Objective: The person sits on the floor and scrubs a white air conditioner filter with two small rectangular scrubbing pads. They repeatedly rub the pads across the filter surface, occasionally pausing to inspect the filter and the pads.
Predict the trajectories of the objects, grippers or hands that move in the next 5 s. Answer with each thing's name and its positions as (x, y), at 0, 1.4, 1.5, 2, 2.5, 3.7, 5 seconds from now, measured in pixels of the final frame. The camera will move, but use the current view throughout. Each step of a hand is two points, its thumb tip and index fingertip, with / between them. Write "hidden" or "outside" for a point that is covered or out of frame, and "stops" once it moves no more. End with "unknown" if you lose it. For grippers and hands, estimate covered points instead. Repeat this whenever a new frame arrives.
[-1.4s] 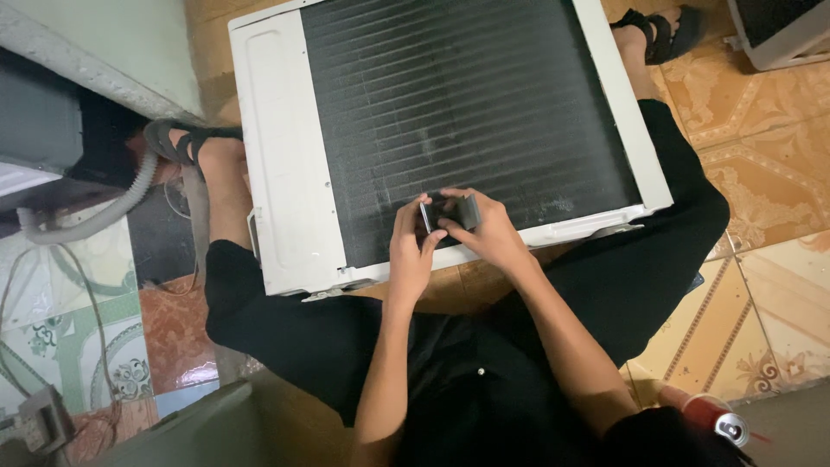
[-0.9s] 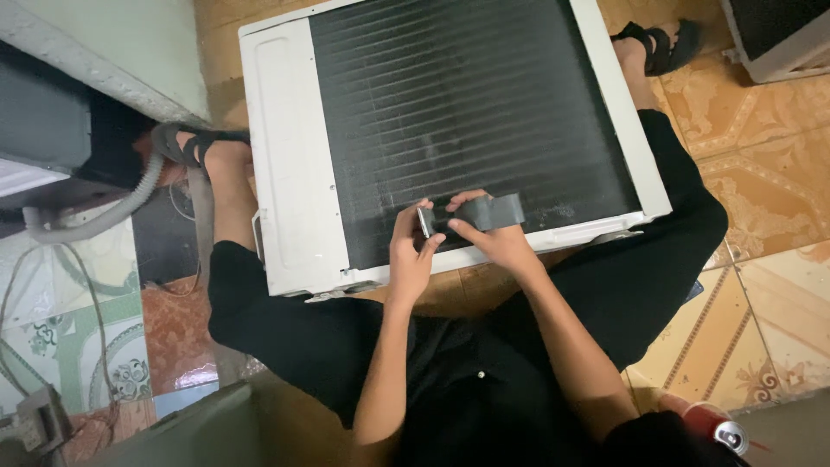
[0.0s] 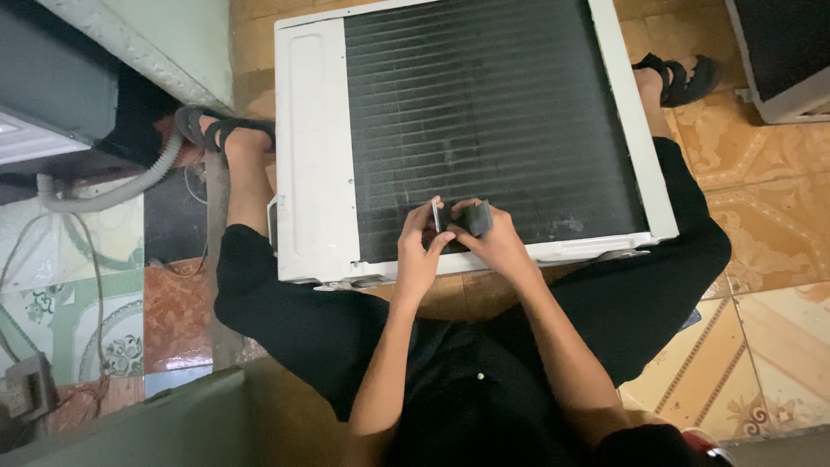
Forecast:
pale grey-green rectangular scrubbing pad: (436, 217) (430, 215) (428, 215) (403, 228) (404, 227) (393, 235) (391, 233)
left hand: (455, 230)/(439, 200) (448, 227)/(429, 196) (448, 227)/(429, 195) (427, 223)/(395, 198) (407, 223)/(400, 203) (389, 223)/(380, 239) (385, 222)/(378, 235)
right hand: (452, 232)/(455, 215) (444, 225)/(445, 212) (445, 227)/(443, 213) (467, 204)/(451, 201) (482, 200)/(469, 201) (476, 199)/(470, 217) (474, 202)/(463, 209)

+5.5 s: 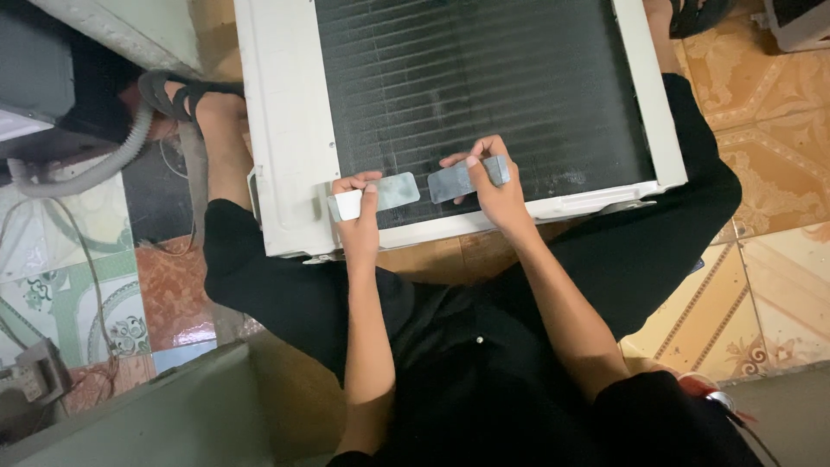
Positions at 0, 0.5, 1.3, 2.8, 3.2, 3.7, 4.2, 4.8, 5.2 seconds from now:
pale grey-green rectangular scrubbing pad: (376, 196) (376, 196) (381, 195) (382, 201) (381, 201) (382, 201) (383, 201) (369, 212) (362, 216)
dark blue-grey rectangular scrubbing pad: (468, 178) (467, 177) (471, 177) (468, 184) (467, 184) (481, 187) (471, 188) (450, 196) (462, 197)
left hand: (370, 185)/(363, 192) (373, 185)/(366, 193) (362, 185)/(378, 199) (372, 188)/(379, 206) (367, 187)/(377, 204) (371, 187)/(376, 204) (374, 187)/(380, 204) (335, 198)/(352, 195) (332, 202)/(333, 189)
right hand: (469, 153)/(468, 157) (463, 157)/(461, 169) (478, 151)/(467, 177) (470, 157)/(468, 181) (470, 156)/(467, 179) (492, 153)/(476, 180) (443, 197)/(445, 165) (430, 212)/(431, 175) (430, 213)/(436, 178)

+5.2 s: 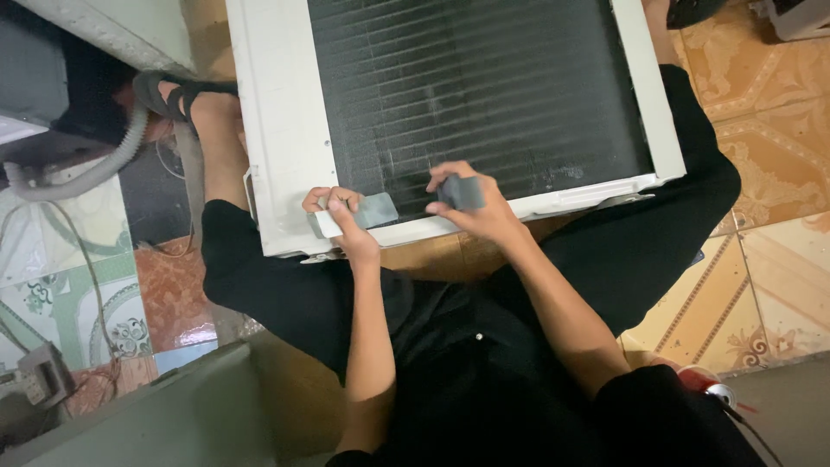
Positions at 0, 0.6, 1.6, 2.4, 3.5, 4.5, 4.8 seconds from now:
pale grey-green rectangular scrubbing pad: (359, 214) (366, 210) (345, 200) (367, 197) (367, 196) (365, 195) (372, 194)
dark blue-grey rectangular scrubbing pad: (460, 193) (455, 184) (473, 180) (461, 181) (454, 187) (461, 189) (454, 187)
left hand: (329, 200)/(330, 188) (374, 191)/(352, 186) (353, 189)/(343, 178) (385, 188)/(377, 168) (386, 187)/(376, 166) (389, 186)/(376, 167) (389, 185)/(380, 159)
right hand: (429, 210)/(433, 174) (432, 192)/(431, 159) (437, 187)/(441, 164) (443, 183)/(439, 166) (440, 186)/(438, 174) (435, 192)/(437, 175) (432, 194)/(434, 177)

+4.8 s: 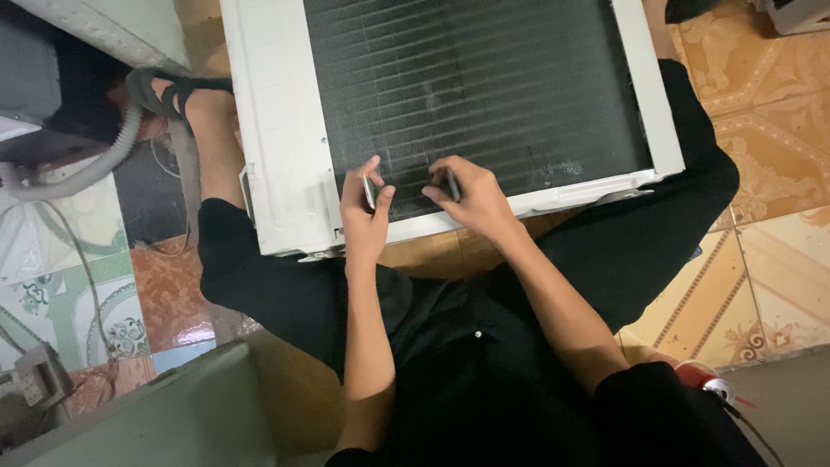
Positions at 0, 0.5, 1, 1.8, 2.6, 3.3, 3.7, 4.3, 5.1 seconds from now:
pale grey-green rectangular scrubbing pad: (370, 192) (355, 196) (378, 195) (378, 191) (378, 194) (381, 198) (396, 200) (364, 192) (368, 197)
dark blue-grey rectangular scrubbing pad: (451, 184) (464, 179) (449, 185) (475, 182) (471, 180) (452, 183) (454, 182) (449, 183) (466, 181)
left hand: (386, 182)/(377, 157) (374, 185)/(362, 161) (395, 188)/(387, 159) (399, 189)/(378, 154) (408, 192)/(390, 166) (410, 196)/(393, 169) (416, 200)/(403, 165) (397, 190)/(384, 168) (402, 190)/(384, 166)

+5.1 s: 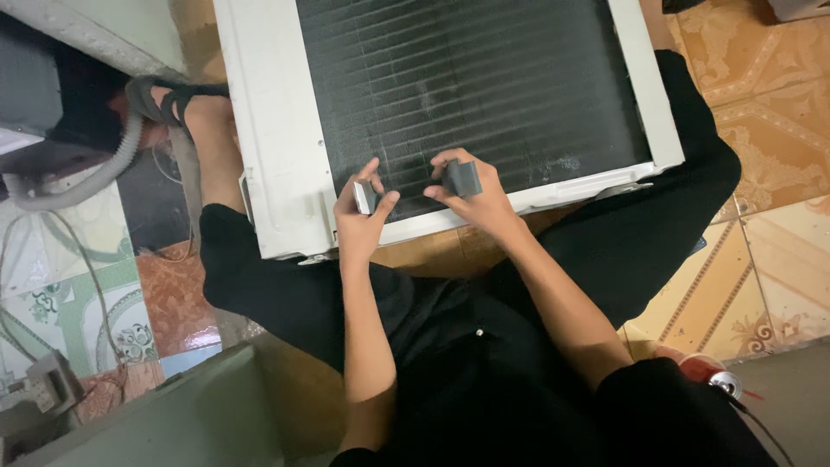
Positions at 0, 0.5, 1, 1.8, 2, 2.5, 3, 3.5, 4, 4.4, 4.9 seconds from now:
dark blue-grey rectangular scrubbing pad: (462, 179) (451, 180) (461, 178) (472, 168) (468, 172) (464, 171) (464, 171) (462, 172) (448, 178) stops
left hand: (398, 190)/(379, 166) (393, 193)/(377, 173) (398, 199)/(377, 165) (392, 197)/(376, 174) (398, 200)/(380, 169) (406, 206)/(388, 172) (409, 209)/(387, 188) (384, 197)/(369, 184) (402, 199)/(385, 175) (398, 194)/(381, 168) (412, 204)/(392, 177)

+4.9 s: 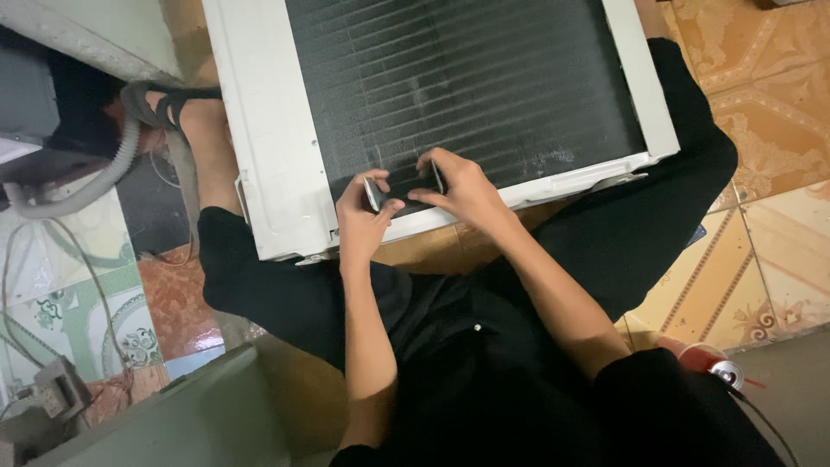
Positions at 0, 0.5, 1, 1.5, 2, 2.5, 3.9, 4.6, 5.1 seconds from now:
pale grey-green rectangular scrubbing pad: (375, 195) (354, 195) (370, 195) (373, 189) (378, 197) (364, 196) (376, 202) (342, 203) (343, 207)
dark blue-grey rectangular scrubbing pad: (437, 176) (452, 174) (451, 169) (448, 171) (447, 172) (447, 172) (438, 176) (475, 159) (462, 157)
left hand: (408, 201)/(387, 174) (387, 187)/(373, 175) (400, 195)/(382, 170) (400, 198)/(386, 162) (409, 202)/(394, 169) (395, 191)/(382, 168) (407, 194)/(389, 196) (362, 182)/(361, 183) (364, 181)/(350, 186)
right hand: (415, 196)/(420, 169) (415, 193)/(428, 168) (417, 189)/(427, 160) (416, 191)/(425, 161) (415, 192)/(423, 163) (415, 192)/(423, 163) (414, 194)/(420, 168) (431, 163)/(443, 152) (444, 148)/(440, 137)

